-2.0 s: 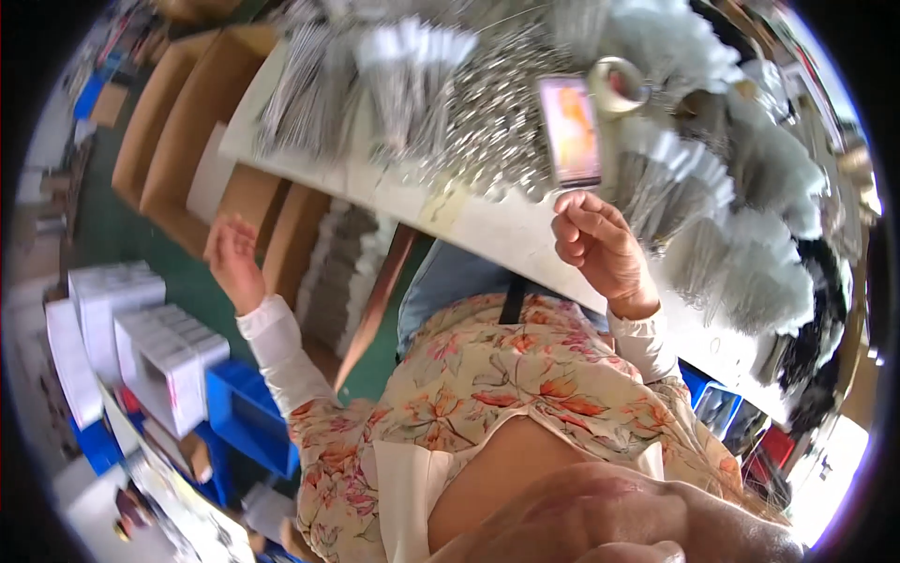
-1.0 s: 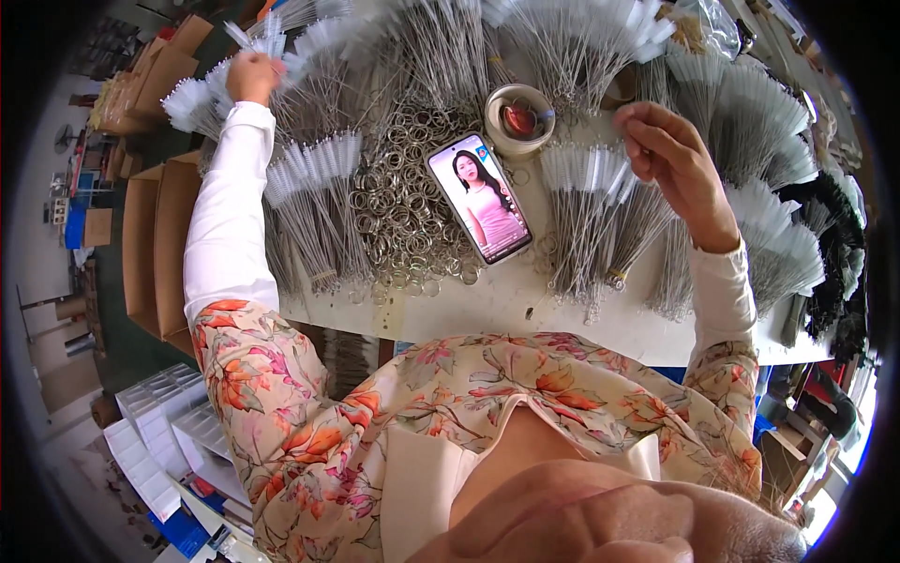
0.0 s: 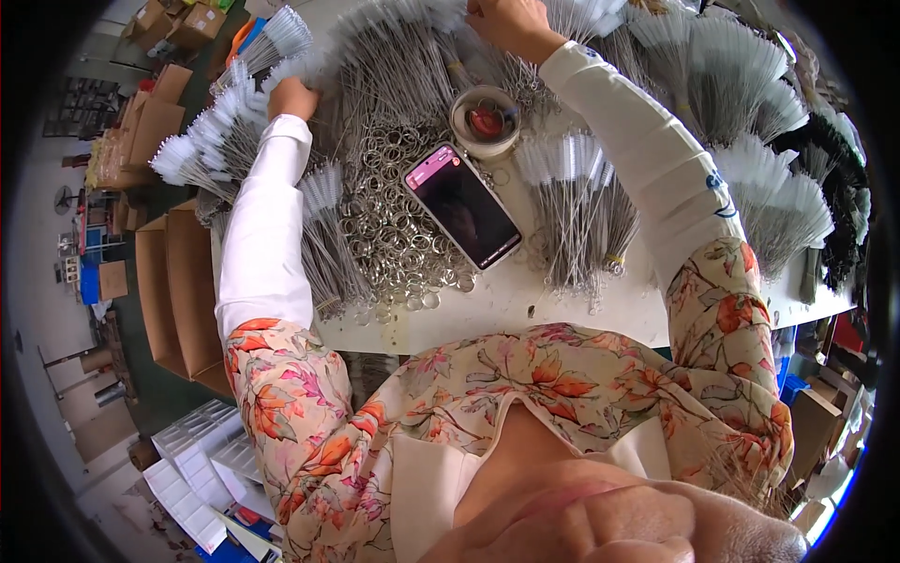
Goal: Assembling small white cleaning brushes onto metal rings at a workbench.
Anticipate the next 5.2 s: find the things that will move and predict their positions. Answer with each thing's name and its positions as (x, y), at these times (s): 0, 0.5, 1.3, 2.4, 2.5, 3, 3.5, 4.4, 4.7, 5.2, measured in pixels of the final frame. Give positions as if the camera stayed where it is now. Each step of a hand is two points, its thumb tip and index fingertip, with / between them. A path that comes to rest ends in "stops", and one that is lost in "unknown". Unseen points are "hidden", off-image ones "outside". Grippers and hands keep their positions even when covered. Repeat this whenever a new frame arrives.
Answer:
bunch of white wire brushes: (221, 58) (220, 38) (220, 166) (342, 233) (383, 231) (580, 364) (680, 321) (615, 331) (560, 340) (543, 366)
metal ring: hidden hidden hidden hidden hidden hidden hidden hidden (476, 318) (494, 325)
left hand: (318, 87)/(303, 91) (248, 52)/(255, 46) (243, 177)/(261, 175) (393, 246)/(418, 231) (461, 255)/(473, 229) (594, 328)/(604, 326) (572, 347)/(576, 333) (465, 288)/(458, 286) (463, 313)/(464, 307) (489, 331)/(490, 307)
right hand: (472, 16)/(480, 11) outside (766, 31)/(767, 33) outside/(714, 6) (728, 135)/(678, 130) (624, 270)/(594, 277) (629, 318)/(633, 316) (560, 327)/(560, 321) (525, 335)/(519, 326) (504, 368)/(499, 359)

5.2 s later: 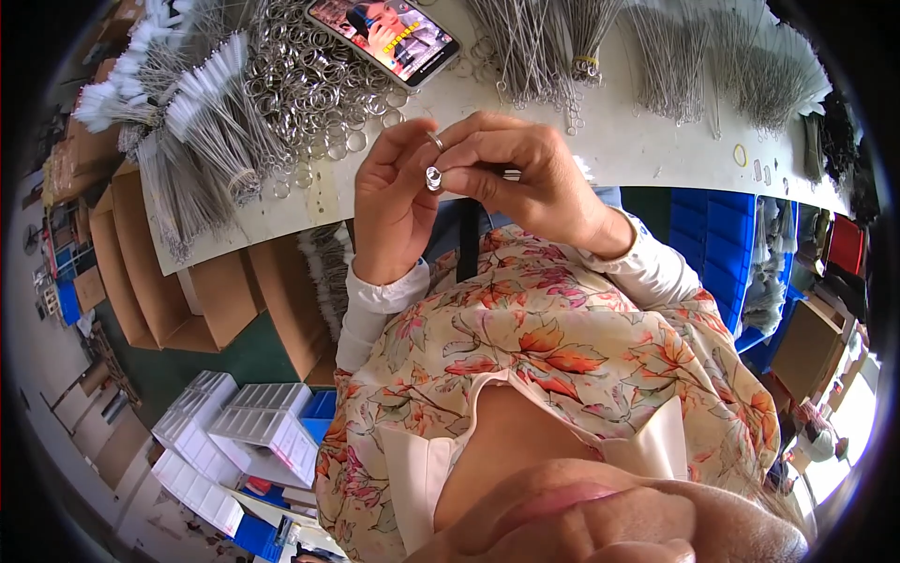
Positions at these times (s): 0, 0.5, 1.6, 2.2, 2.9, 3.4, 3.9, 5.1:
bunch of white wire brushes: (512, 175) (517, 190) (457, 160) (450, 152) (458, 158) (475, 168) (544, 148) (534, 143)
metal ring: (433, 141) (438, 165) (407, 161) (398, 156) (409, 164) (398, 156) (429, 163) (433, 161)
left hand: (427, 148)/(425, 120) (431, 161)/(446, 140) (404, 171)/(383, 130) (393, 158)/(393, 118) (398, 156)/(399, 117) (388, 155)/(396, 120) (225, 116)/(232, 105) (202, 153)/(190, 161)
right hand: (452, 183)/(443, 174) (461, 203)/(448, 200) (425, 153)/(416, 162) (427, 159)/(417, 152) (436, 154)/(429, 156) (430, 159)/(423, 168) (477, 161)/(466, 154) (465, 161)/(461, 152)

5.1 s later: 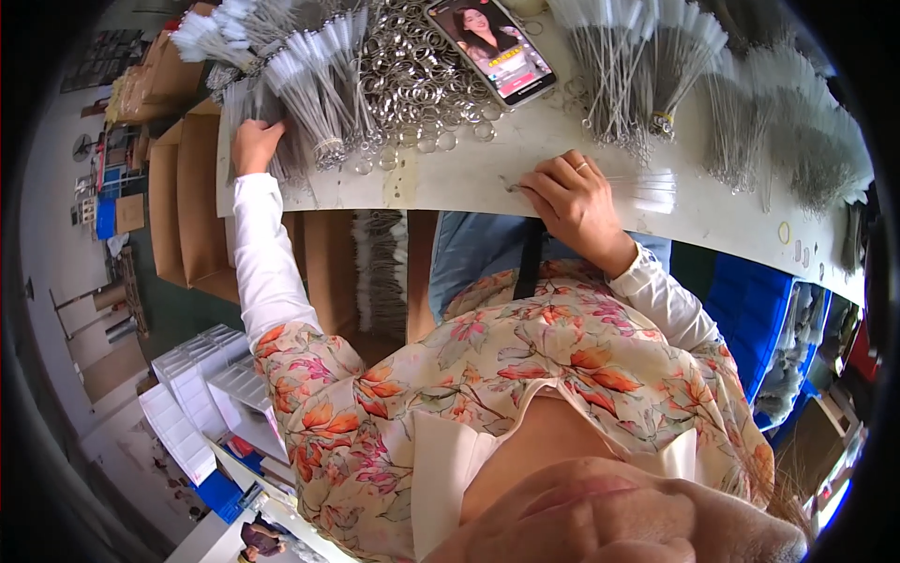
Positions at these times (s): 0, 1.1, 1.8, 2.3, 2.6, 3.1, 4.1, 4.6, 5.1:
metal ring: (509, 184) (500, 184) (500, 184) (500, 184) (500, 184) (500, 184) (500, 184) (491, 177) (489, 170)
bunch of thin white wire brushes: hidden (232, 111) (186, 127) (199, 127) (246, 137) (593, 96) (617, 252) (777, 252) (595, 201)
left hand: (280, 123)/(265, 128) (255, 129)/(250, 135) (204, 127)/(207, 121) (209, 140)/(227, 122) (258, 161)/(284, 146) (588, 144)/(602, 113) (605, 269)/(606, 229) (490, 178)/(474, 182) (492, 172)/(489, 164)
right hand: (534, 192)/(533, 182) (768, 79)/(762, 75) (758, 80)/(750, 63) (811, 130)/(815, 136) (836, 143)/(840, 148) (577, 146)/(563, 121) (615, 234)/(608, 239) (722, 226)/(726, 219) (528, 199)/(526, 194)

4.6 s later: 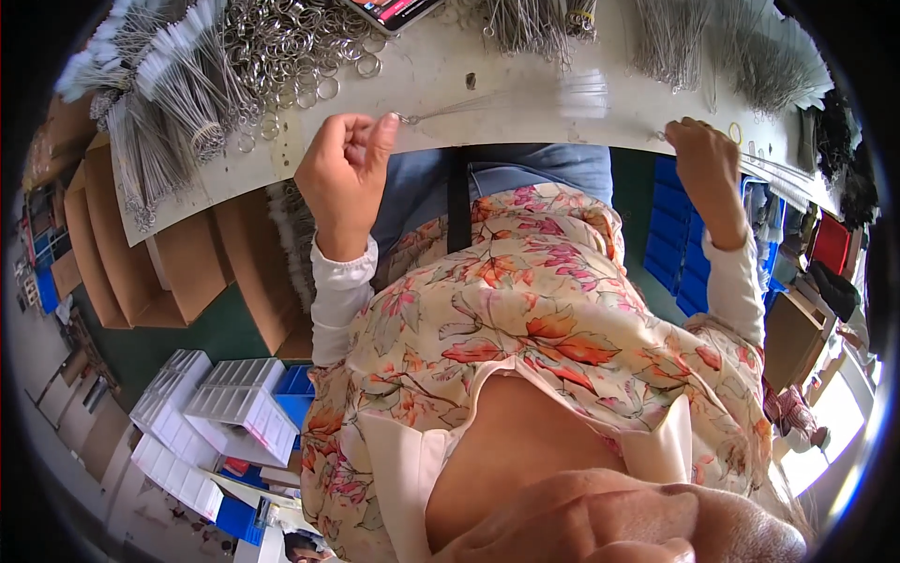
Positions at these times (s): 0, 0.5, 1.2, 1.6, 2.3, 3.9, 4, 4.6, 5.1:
bunch of white wire brushes: (513, 101) (512, 112) (449, 145) (461, 152) (385, 153) (287, 329) (322, 339) hidden hidden
metal ring: (394, 118) (387, 109) (425, 121) (413, 119) (367, 128) (245, 333) (298, 341) hidden hidden
bunch of thin white wire brushes: (738, 160) (523, 121) (488, 152) (457, 132) (431, 141) hidden hidden hidden hidden
left hand: (393, 120)/(376, 128) (390, 110)/(385, 101) (415, 135)/(411, 88) (398, 129)/(387, 81) (327, 125)/(357, 115) (281, 316)/(275, 316) (330, 340)/(330, 339) (137, 296)/(130, 294) outside
right hand: (671, 135)/(675, 128) (440, 133)/(437, 128) (470, 144)/(455, 149) (436, 119)/(429, 112) (426, 147)/(416, 144) (290, 182)/(294, 184) (294, 192)/(295, 195) (332, 36)/(324, 50) unknown

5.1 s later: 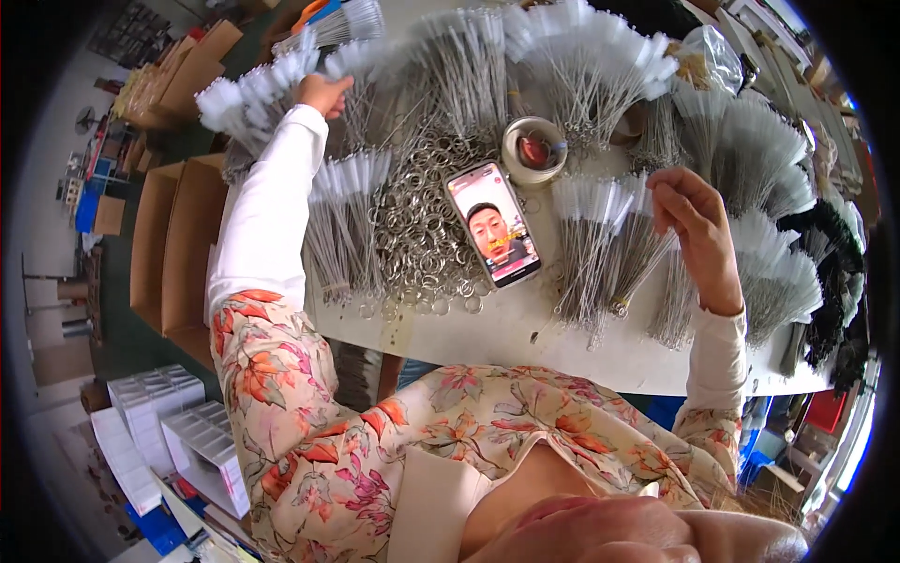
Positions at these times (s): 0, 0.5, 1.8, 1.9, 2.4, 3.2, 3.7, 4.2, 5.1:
bunch of white wire brushes: hidden (292, 58) (272, 104) (275, 118) (268, 195) (373, 229) (554, 368) (727, 339) (661, 371)
left hand: (352, 79)/(345, 88) (312, 85)/(313, 92) (277, 104)/(295, 103) (282, 125)/(303, 123) (267, 207)/(295, 200) (396, 244)/(421, 225) (603, 302)/(607, 289) (567, 375)/(575, 352) (473, 312)/(471, 305)
right hand: (664, 188)/(649, 185) (538, 42)/(541, 34) (752, 138)/(755, 141) (752, 138)/(753, 142) (686, 76)/(683, 69) (758, 58)/(730, 53) (646, 267)/(614, 260) (661, 355)/(662, 353) (617, 358)/(618, 357)

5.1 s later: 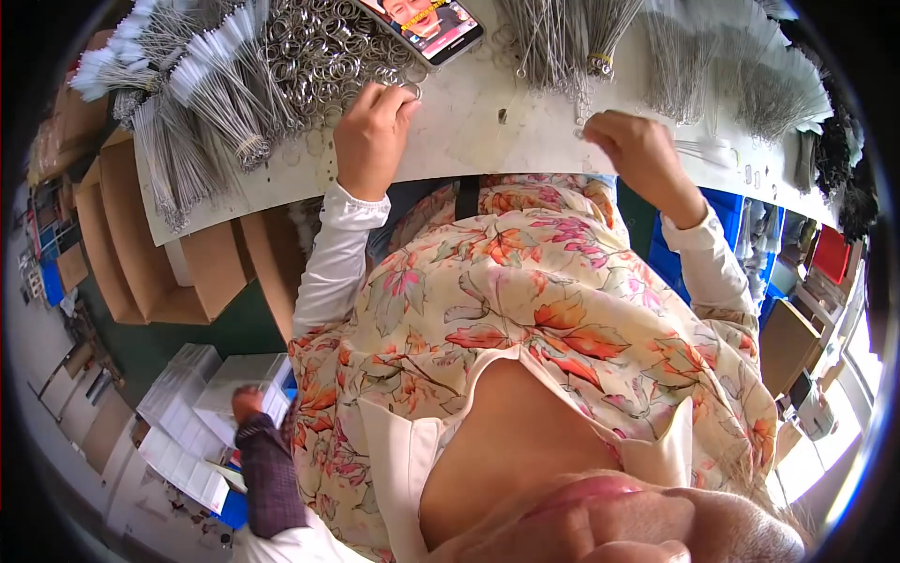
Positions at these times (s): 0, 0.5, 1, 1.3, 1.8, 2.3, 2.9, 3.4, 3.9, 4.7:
bunch of white wire brushes: (661, 144) (572, 102) (578, 84) (517, 99) (476, 68) (467, 94) (471, 95) (477, 103) (532, 133) (497, 135)
metal ring: (411, 93) (424, 86) (436, 69) (408, 71) (422, 49) (394, 67) (413, 67) (411, 74) (443, 118) (422, 139)
left hand: (414, 106)/(410, 98) (395, 77)/(408, 80) (413, 76)/(420, 39) (405, 92)/(403, 37) (408, 73)/(400, 20) (379, 85)/(378, 32) (405, 85)/(404, 39) (389, 82)/(398, 41) (345, 106)/(345, 80) (187, 141)/(190, 144)
right hand: (604, 130)/(605, 129) (518, 84)/(509, 83) (482, 118)/(464, 101) (467, 101)/(452, 85) (444, 40)/(431, 53) (436, 87)/(430, 93) (434, 66)/(425, 68) (446, 85)/(437, 98) (467, 125)/(470, 119) (508, 121)/(502, 111)

